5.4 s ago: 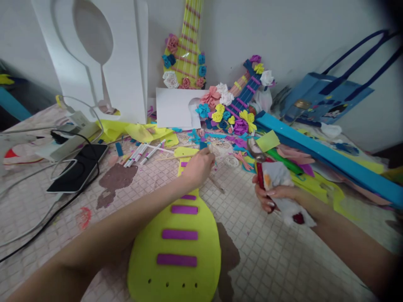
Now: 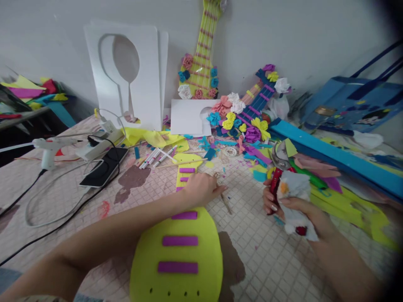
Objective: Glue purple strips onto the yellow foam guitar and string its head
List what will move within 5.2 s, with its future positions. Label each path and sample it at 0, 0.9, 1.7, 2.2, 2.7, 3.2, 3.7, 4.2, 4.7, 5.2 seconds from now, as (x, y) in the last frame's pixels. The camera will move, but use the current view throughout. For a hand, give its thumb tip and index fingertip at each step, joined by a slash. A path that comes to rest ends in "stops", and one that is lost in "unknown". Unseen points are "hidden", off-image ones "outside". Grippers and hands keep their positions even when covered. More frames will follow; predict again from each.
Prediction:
red-handled pruning shears: (277, 176) (248, 187) (241, 190) (244, 196) (247, 197) (244, 194) (235, 188) (233, 189) (233, 186) (239, 192)
crumpled white tissue: (296, 195) (265, 205) (259, 206) (262, 211) (266, 212) (264, 210) (249, 200) (245, 199) (245, 196) (254, 204)
short wooden stick: (225, 202) (217, 184) (217, 190) (218, 188) (220, 188) (219, 188) stops
left hand: (227, 188)/(211, 191) (224, 186)/(218, 183) (220, 192)/(225, 184) (220, 192)/(223, 185) (220, 192)/(223, 185) (220, 192)/(221, 185) (213, 192)/(213, 193) (210, 191)/(212, 195) (209, 191)/(211, 194) (212, 187)/(214, 189)
right hand: (282, 203)/(279, 193) (259, 222)/(246, 205) (259, 224)/(246, 211) (262, 226)/(242, 193) (264, 230)/(243, 195) (263, 230)/(238, 198) (242, 215)/(238, 211) (257, 220)/(250, 211) (253, 217)/(249, 210) (256, 225)/(250, 218)

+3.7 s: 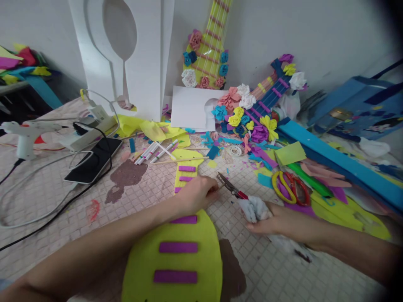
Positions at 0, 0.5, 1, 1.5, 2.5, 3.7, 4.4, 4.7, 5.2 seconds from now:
crumpled white tissue: (257, 211) (251, 207) (251, 203) (262, 215) (252, 208) hidden (253, 208) stops
right hand: (248, 226)/(244, 220) (263, 232)/(256, 221) (258, 227)/(254, 219) (264, 239)/(257, 229) (256, 234)/(247, 223) unknown

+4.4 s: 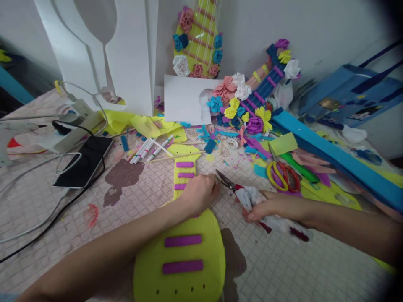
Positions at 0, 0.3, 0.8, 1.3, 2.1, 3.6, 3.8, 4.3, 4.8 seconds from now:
red-handled pruning shears: (237, 189) (237, 188) (236, 188) (236, 188) (236, 189) (251, 200) (250, 205) (246, 190) (239, 186)
crumpled white tissue: (252, 200) (251, 199) (249, 198) (249, 198) (249, 198) (270, 209) (272, 217) (261, 203) (252, 199)
short wooden stick: (219, 183) (219, 182) (218, 182) (219, 182) (220, 182) (217, 180) (216, 176) (218, 172) (217, 177)
left hand: (214, 186)/(212, 188) (214, 185)/(212, 188) (216, 184)/(213, 185) (215, 185)/(212, 186) (215, 185)/(213, 186) (215, 181)/(213, 184) stops

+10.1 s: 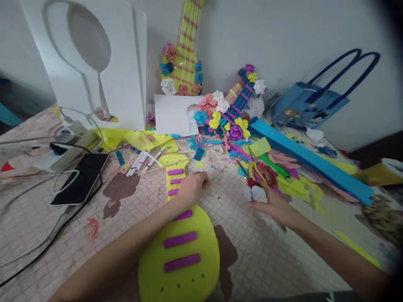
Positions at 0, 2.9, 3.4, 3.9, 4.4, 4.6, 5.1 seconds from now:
crumpled white tissue: hidden hidden (300, 140) (304, 142) (310, 146) stops
left hand: (207, 184)/(206, 185) (208, 178)/(208, 181) (212, 178)/(209, 182) (208, 178)/(208, 179) (190, 138)/(190, 137) (199, 129)/(200, 131) (201, 129)/(200, 129)

